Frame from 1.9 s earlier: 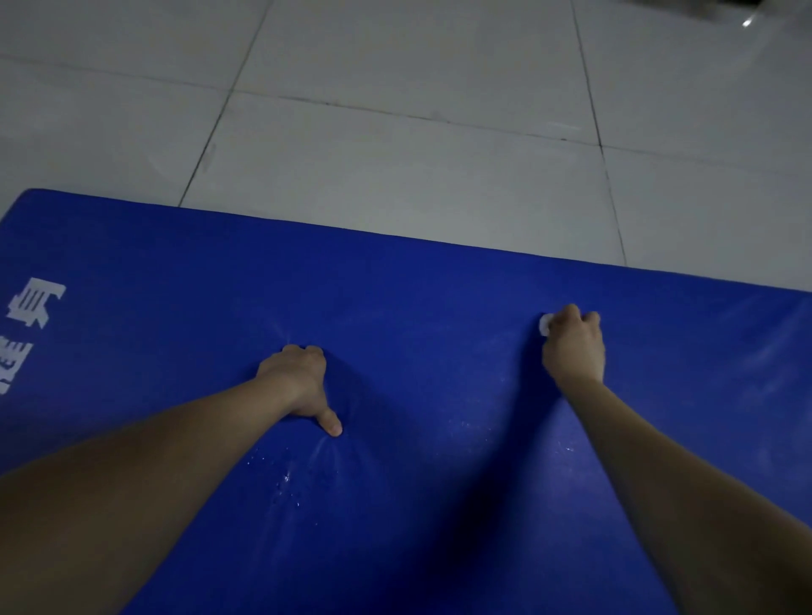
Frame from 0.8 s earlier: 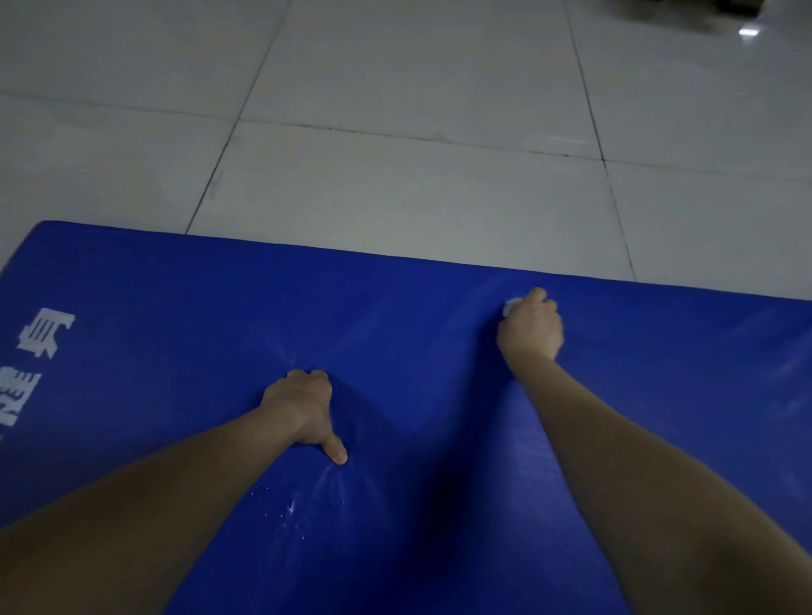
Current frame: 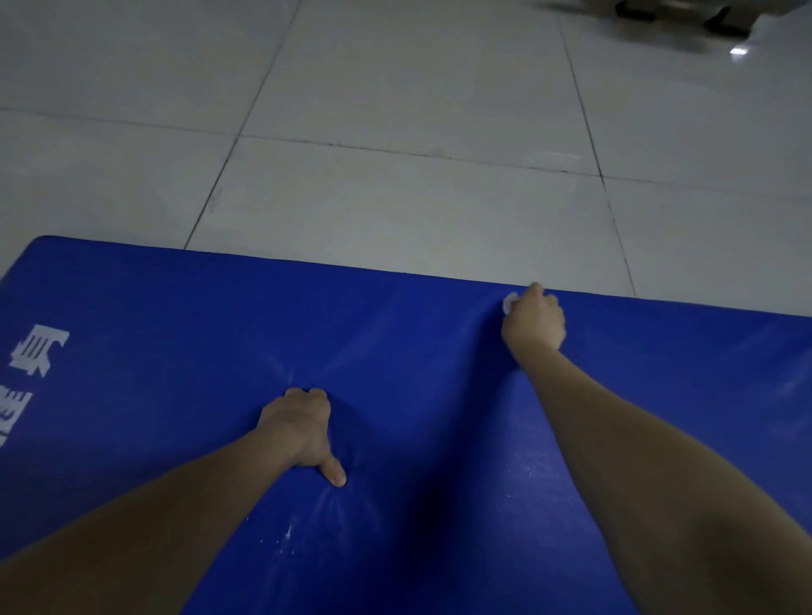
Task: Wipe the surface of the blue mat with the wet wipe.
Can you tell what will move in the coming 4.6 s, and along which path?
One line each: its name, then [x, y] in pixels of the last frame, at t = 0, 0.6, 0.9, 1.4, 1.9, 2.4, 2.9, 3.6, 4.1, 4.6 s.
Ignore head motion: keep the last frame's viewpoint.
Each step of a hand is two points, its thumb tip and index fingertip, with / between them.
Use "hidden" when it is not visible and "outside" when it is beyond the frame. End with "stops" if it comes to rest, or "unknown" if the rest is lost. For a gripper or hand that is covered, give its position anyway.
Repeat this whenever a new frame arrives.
white wet wipe: [510, 303] [510, 300] [428, 287] [442, 293] [458, 295] [392, 283] [355, 289] [322, 309] [437, 333] [305, 336]
left hand: [350, 482]/[319, 407] [350, 482]/[319, 407] [350, 479]/[318, 404] [347, 475]/[320, 417] [459, 299]/[452, 293] [384, 274]/[379, 278] [347, 277]/[339, 286] [314, 303]/[304, 308] [425, 322]/[418, 319] [298, 327]/[288, 323]
right hand: [518, 304]/[533, 299] [522, 301]/[533, 297] [440, 301]/[428, 282] [456, 405]/[498, 364] [455, 404]/[496, 379] [454, 403]/[495, 374] [454, 402]/[495, 366] [453, 401]/[494, 366] [455, 400]/[496, 369] [454, 403]/[500, 362]

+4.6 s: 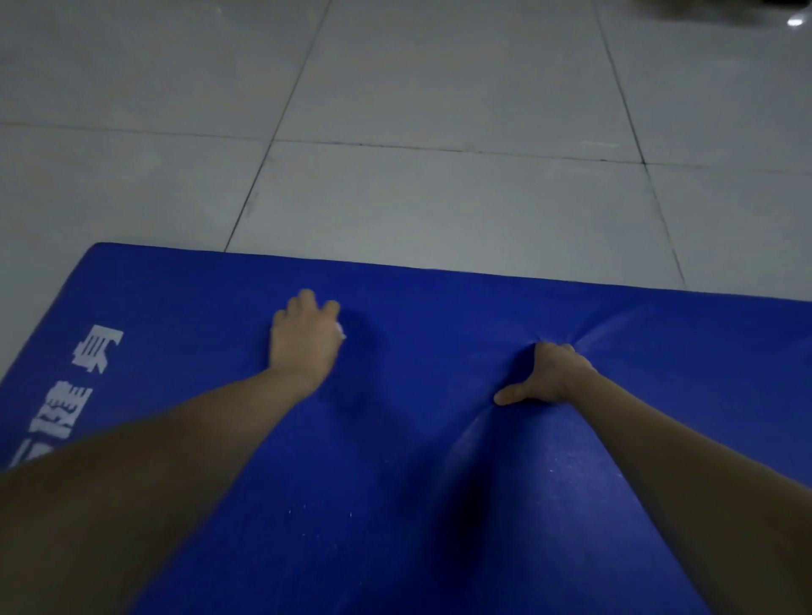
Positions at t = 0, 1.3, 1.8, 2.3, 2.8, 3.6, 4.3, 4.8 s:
white wet wipe: [340, 332] [363, 366] [454, 405] [339, 392] [449, 385] [399, 422] [281, 432] [459, 444]
left hand: [333, 324]/[324, 320] [360, 362]/[350, 370] [455, 395]/[447, 394] [333, 388]/[327, 395] [473, 411]/[470, 406] [393, 417]/[384, 426] [275, 434]/[269, 444] [488, 477]/[481, 458]
right hand: [490, 399]/[537, 358] [474, 455]/[514, 398] [473, 456]/[513, 396] [475, 458]/[514, 403] [484, 451]/[519, 395] [497, 550]/[538, 453] [494, 551]/[533, 458] [503, 537]/[528, 467]

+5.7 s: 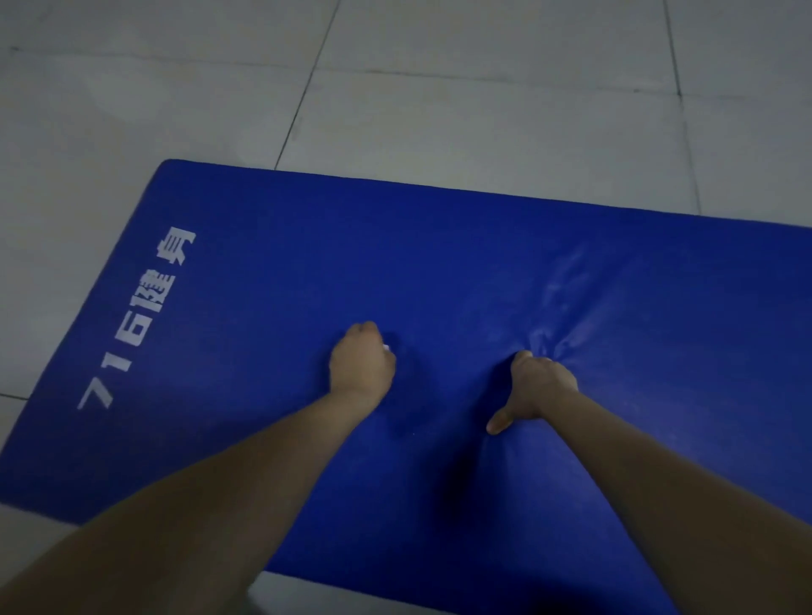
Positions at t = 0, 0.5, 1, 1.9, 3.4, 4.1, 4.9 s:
white wet wipe: [386, 347] [410, 341] [357, 359] [310, 378] [408, 446] [285, 435] hidden
left hand: [377, 344]/[372, 348] [427, 368]/[422, 373] [353, 360]/[349, 367] [306, 377]/[297, 386] [403, 439]/[398, 443] [285, 435]/[274, 442] [421, 501]/[418, 492]
right hand: [485, 429]/[523, 369] [486, 431]/[522, 369] [484, 430]/[522, 371] [486, 484]/[524, 405] [486, 523]/[527, 440] [484, 521]/[522, 439] [484, 537]/[518, 449]

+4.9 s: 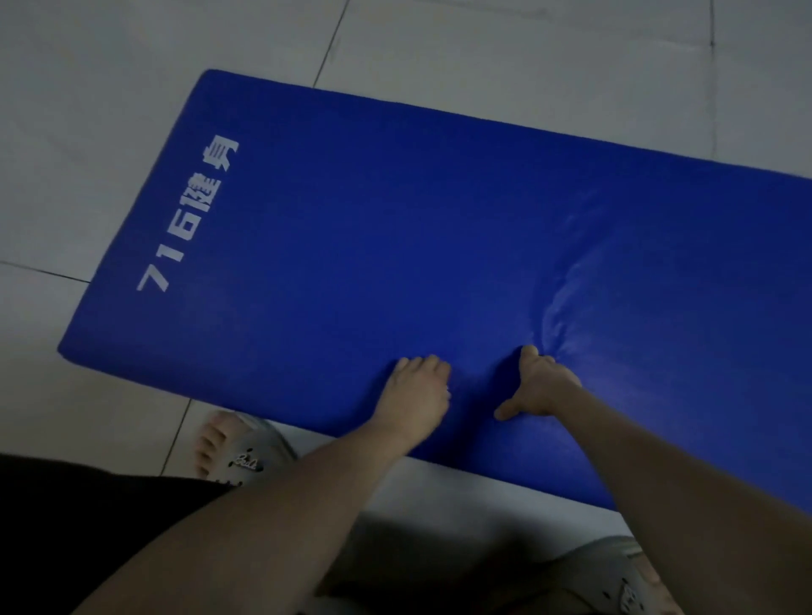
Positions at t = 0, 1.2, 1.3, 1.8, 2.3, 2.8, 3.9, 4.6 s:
white wet wipe: hidden [324, 361] [334, 368] [446, 412] [370, 379] [397, 382] [487, 391] [501, 362]
left hand: [443, 385]/[440, 380] [326, 357]/[316, 357] [333, 364]/[321, 366] [449, 447]/[454, 430] [392, 443]/[378, 403] [399, 415]/[396, 384] [484, 371]/[477, 388] [342, 319]/[291, 304]
right hand: [495, 416]/[529, 354] [496, 416]/[529, 358] [496, 417]/[529, 359] [493, 415]/[530, 353] [496, 406]/[535, 355] [477, 486]/[500, 384] [522, 405]/[513, 395] [509, 363]/[517, 370]

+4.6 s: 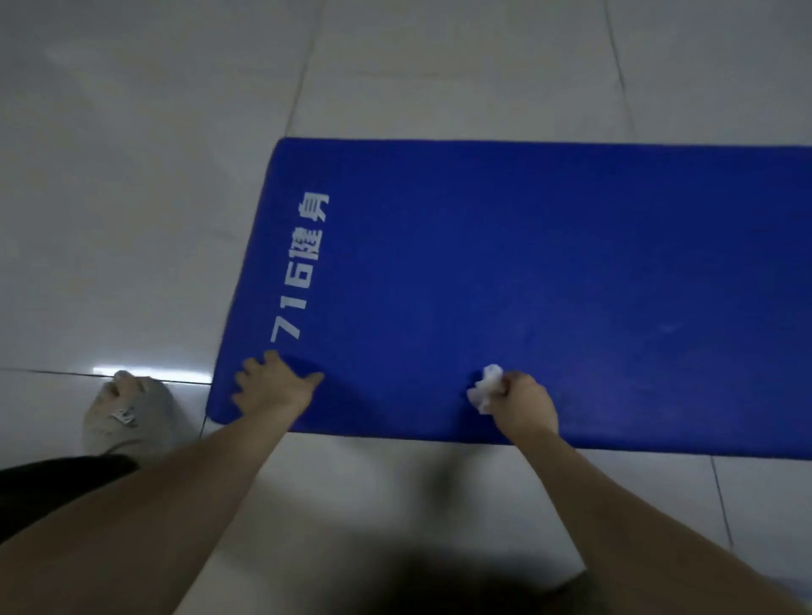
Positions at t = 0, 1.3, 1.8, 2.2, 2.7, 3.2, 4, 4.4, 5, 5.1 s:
white wet wipe: [486, 388] [474, 471] [411, 451] [557, 441] [391, 428] [529, 410] [525, 391] [452, 373] [524, 357] [538, 355]
left hand: [327, 372]/[275, 364] [355, 468]/[330, 400] [356, 466]/[330, 395] [355, 468]/[331, 400] [357, 468]/[332, 404] [357, 467]/[332, 401] [358, 466]/[333, 401] [355, 465]/[331, 401] [320, 375]/[267, 362] [319, 379]/[255, 361]
right hand: [493, 388]/[503, 394] [465, 470]/[459, 475] [404, 454]/[413, 464] [561, 429]/[571, 448] [384, 434]/[391, 433] [534, 403]/[537, 410] [535, 397]/[537, 396] [451, 391]/[453, 376] [529, 379]/[536, 369] [545, 372]/[553, 367]

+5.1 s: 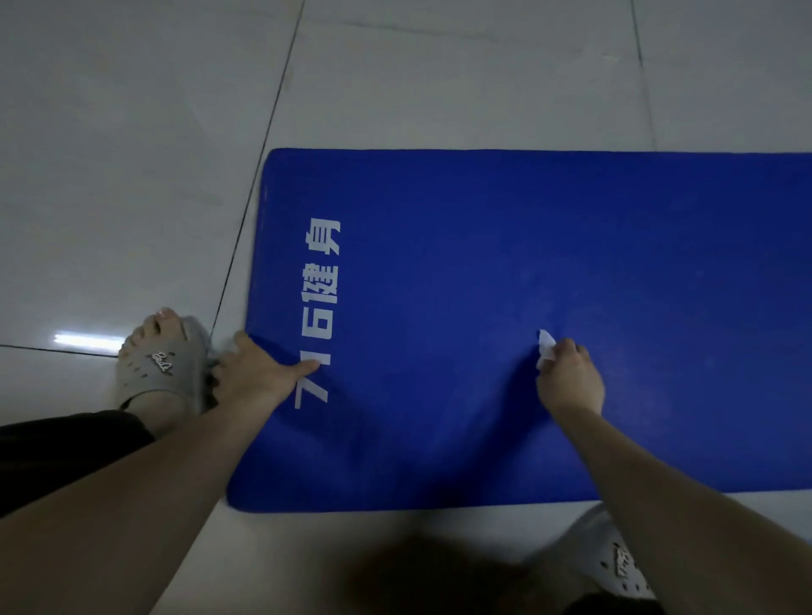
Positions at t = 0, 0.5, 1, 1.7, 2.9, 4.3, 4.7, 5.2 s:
white wet wipe: [546, 347] [403, 381] [550, 344] [406, 340] [480, 298] [453, 278] [414, 279] [491, 252]
left hand: [320, 365]/[251, 343] [319, 405]/[249, 364] [350, 396]/[330, 324] [353, 397]/[331, 329] [352, 396]/[331, 325] [350, 342]/[338, 283] stops
right hand: [552, 365]/[560, 360] [401, 402]/[402, 382] [551, 362]/[556, 342] [412, 364]/[405, 341] [471, 315]/[492, 278] [443, 293]/[449, 284] [417, 285]/[423, 281] [492, 260]/[502, 254]

